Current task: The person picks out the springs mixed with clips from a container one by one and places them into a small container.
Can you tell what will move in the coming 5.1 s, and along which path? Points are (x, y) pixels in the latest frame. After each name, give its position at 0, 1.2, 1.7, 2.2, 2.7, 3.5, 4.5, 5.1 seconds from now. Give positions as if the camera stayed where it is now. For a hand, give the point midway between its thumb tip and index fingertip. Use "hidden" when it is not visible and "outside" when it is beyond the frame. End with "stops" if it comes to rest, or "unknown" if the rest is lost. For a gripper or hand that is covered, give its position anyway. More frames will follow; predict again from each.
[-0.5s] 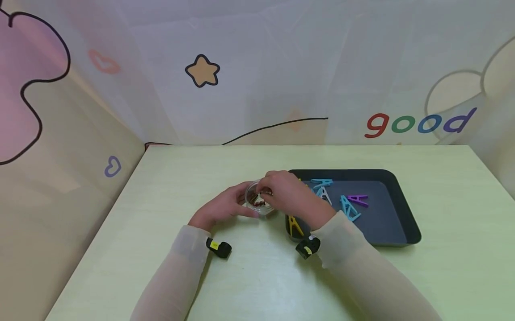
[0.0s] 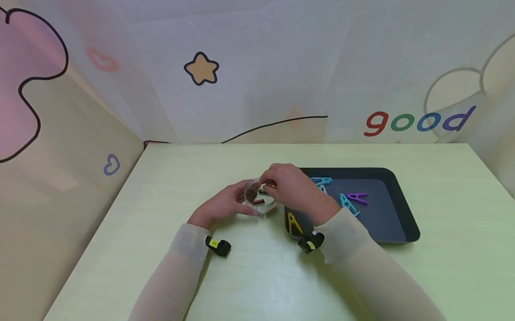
right hand: (264, 185) (281, 175) (286, 179) (289, 188) (291, 192) (291, 191) (292, 193) (294, 197)

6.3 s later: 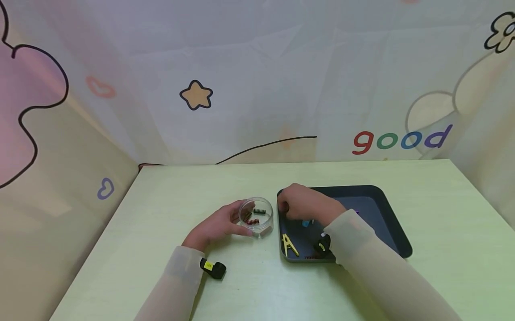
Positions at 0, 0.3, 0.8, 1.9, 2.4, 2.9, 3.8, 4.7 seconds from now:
reddish-brown spring: hidden (284, 206) (279, 200) (265, 205) (261, 208) (260, 210) stops
right hand: (286, 211) (283, 209) (277, 204) (264, 207) (261, 210) stops

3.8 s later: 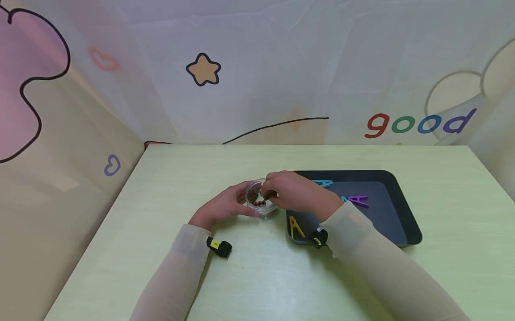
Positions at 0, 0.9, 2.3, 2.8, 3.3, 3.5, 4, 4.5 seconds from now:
right hand: (269, 197) (268, 198) (281, 191) (298, 184) (310, 180) (312, 183) (320, 190) (318, 201)

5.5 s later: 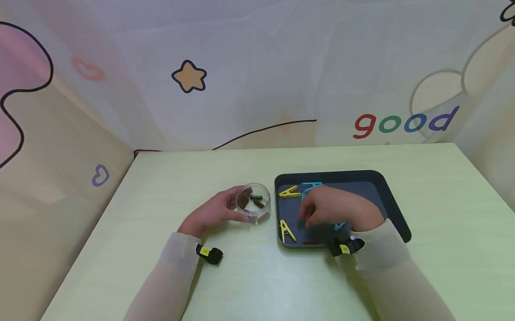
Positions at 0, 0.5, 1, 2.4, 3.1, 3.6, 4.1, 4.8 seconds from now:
dark red spring: (309, 243) (309, 243) (305, 241) (302, 223) (295, 205) (291, 200) (284, 196) (278, 193)
right hand: (303, 219) (303, 225) (300, 233) (300, 220) (291, 207) (286, 202) (280, 197) (275, 194)

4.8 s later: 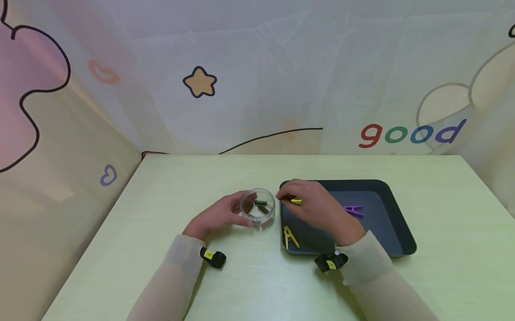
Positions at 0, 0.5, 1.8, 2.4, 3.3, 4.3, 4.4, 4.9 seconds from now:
dark red spring: (284, 198) (280, 197) (262, 206) (261, 206) (261, 206) hidden hidden hidden
right hand: (281, 199) (276, 198) (262, 205) (260, 206) (261, 207) (263, 202) stops

